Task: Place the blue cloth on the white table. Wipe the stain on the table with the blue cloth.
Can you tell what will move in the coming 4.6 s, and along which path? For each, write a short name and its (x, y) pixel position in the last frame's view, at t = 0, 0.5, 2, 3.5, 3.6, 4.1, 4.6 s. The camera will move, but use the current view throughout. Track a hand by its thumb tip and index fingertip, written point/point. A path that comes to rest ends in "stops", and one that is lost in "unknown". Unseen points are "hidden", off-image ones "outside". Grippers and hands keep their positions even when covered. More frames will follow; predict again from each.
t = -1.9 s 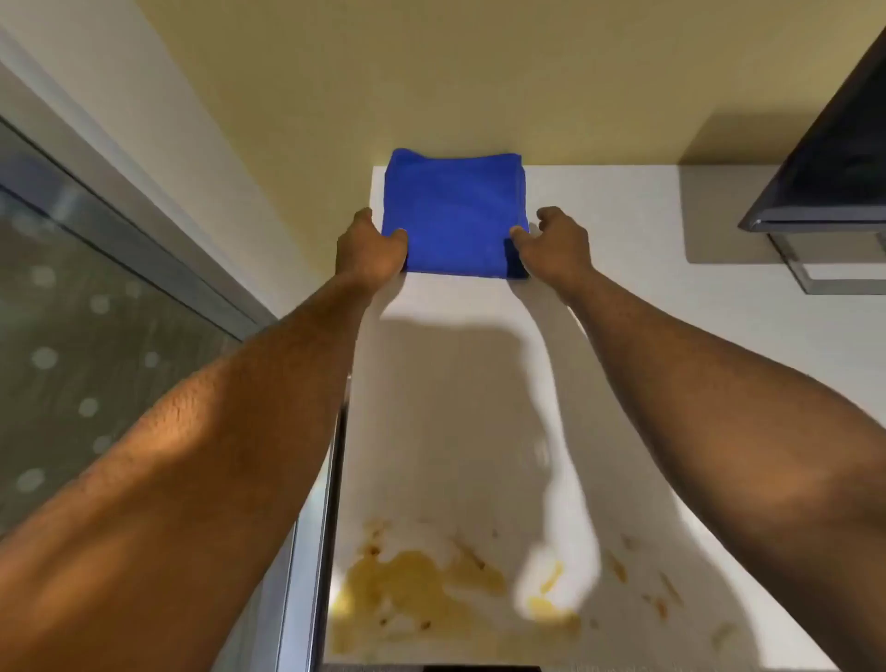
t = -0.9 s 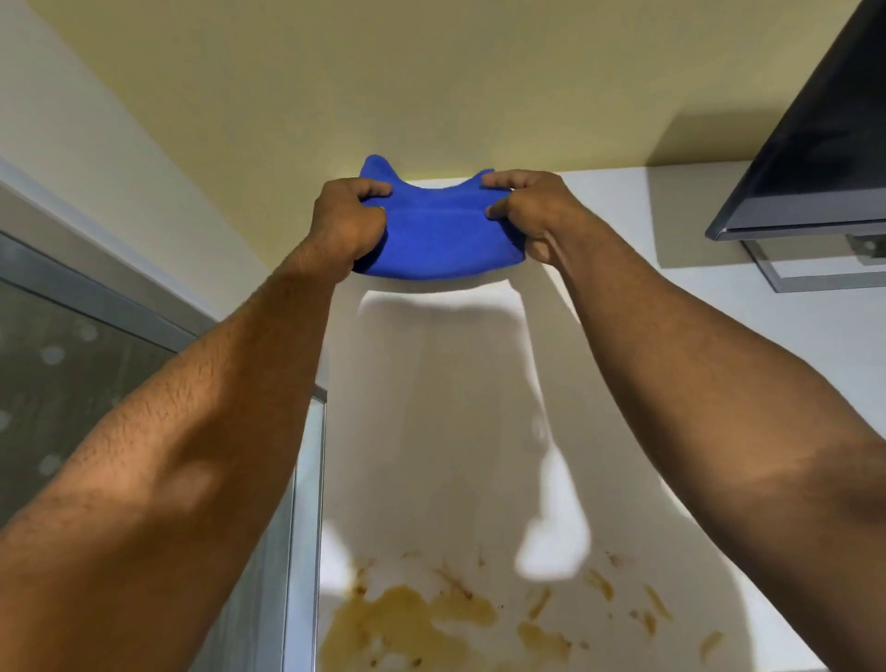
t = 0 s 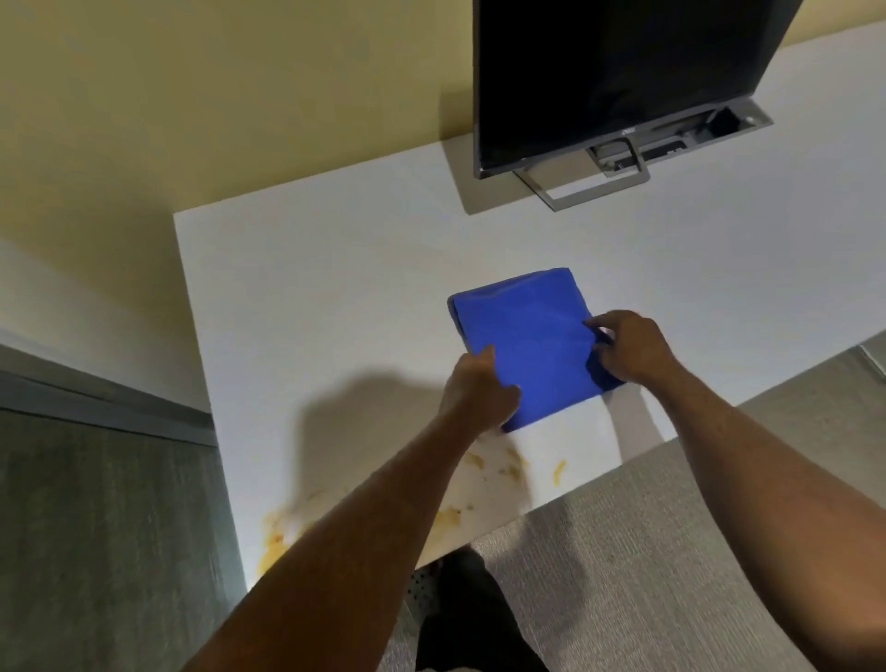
blue cloth: (534, 344) (537, 341) (603, 390) (450, 422) (412, 476) (391, 466) (424, 445)
left hand: (508, 381)/(482, 342) (291, 373)/(267, 356) (264, 380)/(242, 347) (248, 367)/(225, 332) (250, 371)/(230, 337) (254, 378)/(238, 345) (250, 380)/(243, 347)
right hand: (595, 342)/(591, 318) (481, 348)/(507, 304) (572, 388)/(576, 350) (411, 421)/(429, 377) (390, 497)/(393, 448) (353, 474)/(359, 426) (381, 450)/(395, 404)

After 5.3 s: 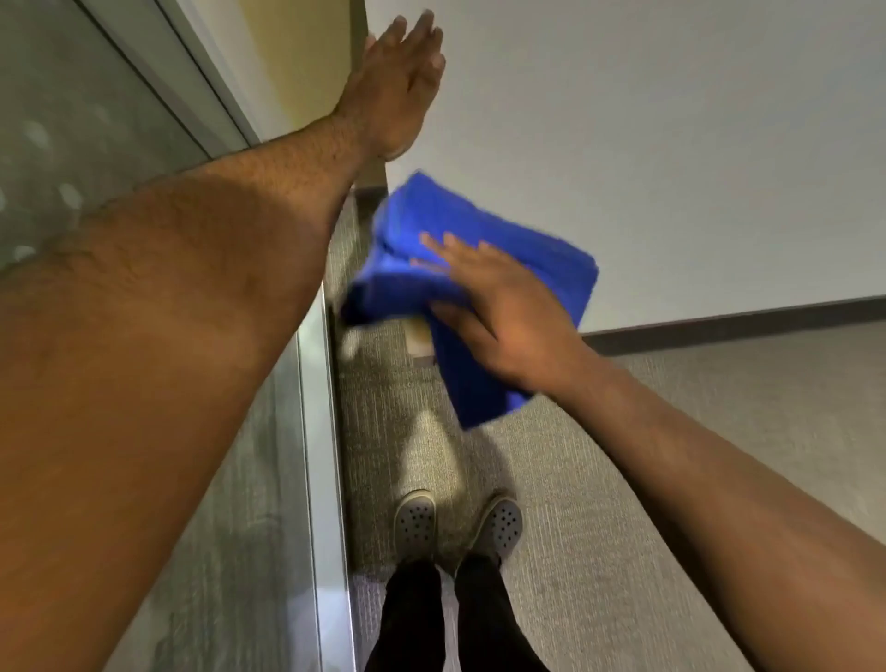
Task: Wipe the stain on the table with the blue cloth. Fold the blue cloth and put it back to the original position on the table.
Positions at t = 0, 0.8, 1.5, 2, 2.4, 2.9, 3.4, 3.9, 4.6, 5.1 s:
blue cloth: (472, 287) (498, 229) (440, 342) (574, 349) (748, 337) (772, 309) (557, 327) (445, 389) (621, 233) (652, 174)
left hand: (437, 68)/(437, 39) (436, 95)/(435, 51) (436, 93)/(432, 50) (434, 100)/(415, 50) (446, 127)/(413, 83) (450, 136)/(418, 101) (444, 145)/(433, 122) (429, 136)/(429, 111) (446, 138)/(427, 94) (450, 141)/(433, 94)
right hand: (440, 304)/(427, 251) (458, 225)/(452, 176) (368, 375)/(405, 369) (554, 383)/(534, 355) (744, 321)/(717, 303) (756, 314)/(744, 296) (524, 350)/(527, 329) (449, 399)/(424, 395) (602, 188)/(635, 162) (632, 131)/(679, 104)

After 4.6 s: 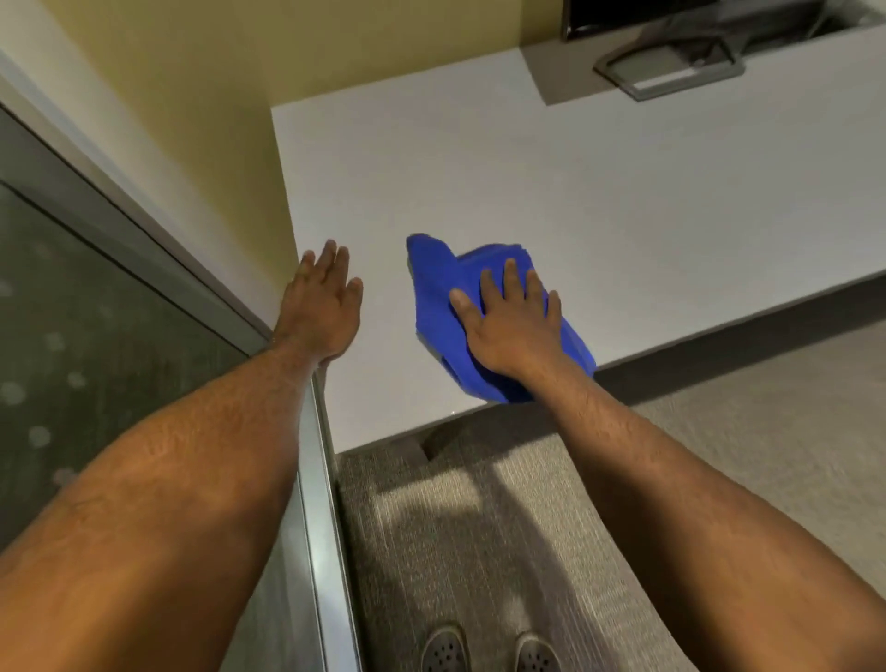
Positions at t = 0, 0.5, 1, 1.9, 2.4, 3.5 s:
blue cloth: (493, 321) (512, 272) (503, 261) (511, 264) (500, 240) (358, 89)
left hand: (352, 280)/(337, 252) (353, 282)/(339, 252) (357, 280)/(344, 254) (451, 254)/(450, 257) (417, 237)/(421, 225) (322, 121)/(294, 81)
right hand: (458, 295)/(493, 267) (479, 249)/(522, 219) (520, 234)/(549, 206) (547, 232)/(552, 231) (527, 207)/(536, 168) (405, 92)/(386, 42)

